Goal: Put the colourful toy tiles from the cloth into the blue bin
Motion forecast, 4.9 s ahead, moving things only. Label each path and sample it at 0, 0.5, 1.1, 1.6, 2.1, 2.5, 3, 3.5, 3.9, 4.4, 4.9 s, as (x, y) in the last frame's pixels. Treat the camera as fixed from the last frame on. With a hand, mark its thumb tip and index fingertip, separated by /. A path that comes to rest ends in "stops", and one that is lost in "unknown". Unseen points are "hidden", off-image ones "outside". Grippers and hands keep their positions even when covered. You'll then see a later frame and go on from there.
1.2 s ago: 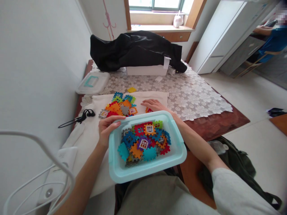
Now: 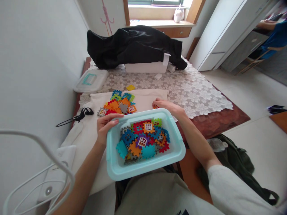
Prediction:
bunch of red, orange and blue tiles: (156, 106) (158, 102) (154, 118) hidden hidden hidden hidden hidden hidden hidden hidden
left hand: (119, 121)/(122, 116) (119, 121)/(122, 117) (119, 121)/(122, 117) (118, 121)/(121, 116) (114, 116)/(120, 115) (114, 112)/(102, 102) (115, 116)/(108, 105) (121, 114)/(114, 105) (124, 109)/(116, 100) (126, 104)/(120, 94) (117, 100)/(117, 97)
right hand: (156, 111)/(155, 111) (158, 106)/(155, 102) (153, 127)/(143, 118) (168, 92)/(157, 95) (152, 101)/(146, 109) (141, 110)/(139, 113) (160, 119)/(156, 120) (156, 119)/(157, 117) (158, 125)/(152, 119) (157, 122)/(150, 119) (141, 108)/(138, 104)

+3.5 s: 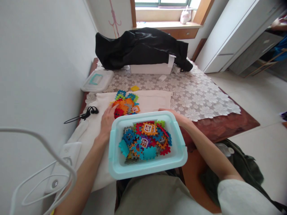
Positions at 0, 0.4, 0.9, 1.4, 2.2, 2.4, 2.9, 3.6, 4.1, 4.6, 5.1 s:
bunch of orange and grey tiles: hidden hidden hidden (121, 101) (119, 94) (130, 106) (150, 129) stops
bunch of orange, yellow and red tiles: hidden hidden hidden hidden hidden hidden (119, 105) (113, 103) (120, 108) (129, 132) (131, 135)
left hand: (125, 114)/(118, 105) (128, 109)/(120, 100) (130, 104)/(124, 94) (122, 100)/(121, 97) (119, 97)/(113, 92) (125, 105)/(125, 98) (125, 107)/(122, 102) (119, 100)/(118, 97) (121, 105)/(113, 98) (127, 113)/(126, 106) (122, 104)/(123, 99)
right hand: (159, 120)/(160, 119) (160, 126)/(155, 120) (160, 123)/(153, 119) (144, 109)/(141, 104) stops

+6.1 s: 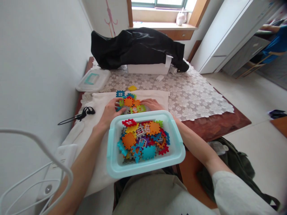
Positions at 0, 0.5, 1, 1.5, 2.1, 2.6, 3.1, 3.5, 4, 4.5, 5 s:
bunch of grey and lime tiles: (121, 106) (121, 108) (115, 106) (113, 104) (146, 127) (146, 127) (146, 127) (146, 127) (146, 127) hidden hidden
bunch of lime and orange tiles: hidden hidden hidden (141, 108) (142, 107) (146, 106) (153, 99) (162, 117) (159, 127) stops
bunch of lime and turquoise tiles: hidden hidden (125, 110) (125, 110) (124, 109) (122, 109) (120, 108) (118, 110) (115, 104) (146, 134) (146, 134)
left hand: (126, 108)/(123, 99) (128, 110)/(127, 103) (118, 104)/(117, 97) (110, 98)/(111, 97) (126, 110)/(122, 103) (124, 109)/(123, 105) (122, 108)/(121, 104) (120, 111)/(118, 106) (113, 102)/(109, 98) (121, 108)/(120, 103) (129, 110)/(119, 100)
right hand: (144, 113)/(139, 105) (143, 114)/(139, 105) (143, 113)/(139, 105) (144, 115)/(139, 105) (143, 113)/(139, 103) (143, 110)/(139, 102) (153, 97)/(153, 93) (165, 117)/(160, 112) (152, 101)/(149, 100) (146, 104)/(145, 106) (139, 111)/(139, 103)

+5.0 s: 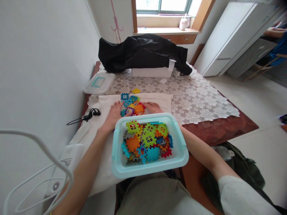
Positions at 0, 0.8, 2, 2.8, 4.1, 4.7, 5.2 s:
bunch of purple and blue window tiles: hidden hidden (123, 112) (125, 113) (141, 121) (147, 129) (147, 129)
left hand: (133, 112)/(123, 102) (121, 134)/(121, 119) (130, 111)/(129, 104) (125, 114)/(124, 112) (117, 108)/(121, 105) (126, 117)/(126, 109) (125, 117)/(127, 111)
right hand: (143, 112)/(143, 105) (147, 117)/(142, 110) unknown

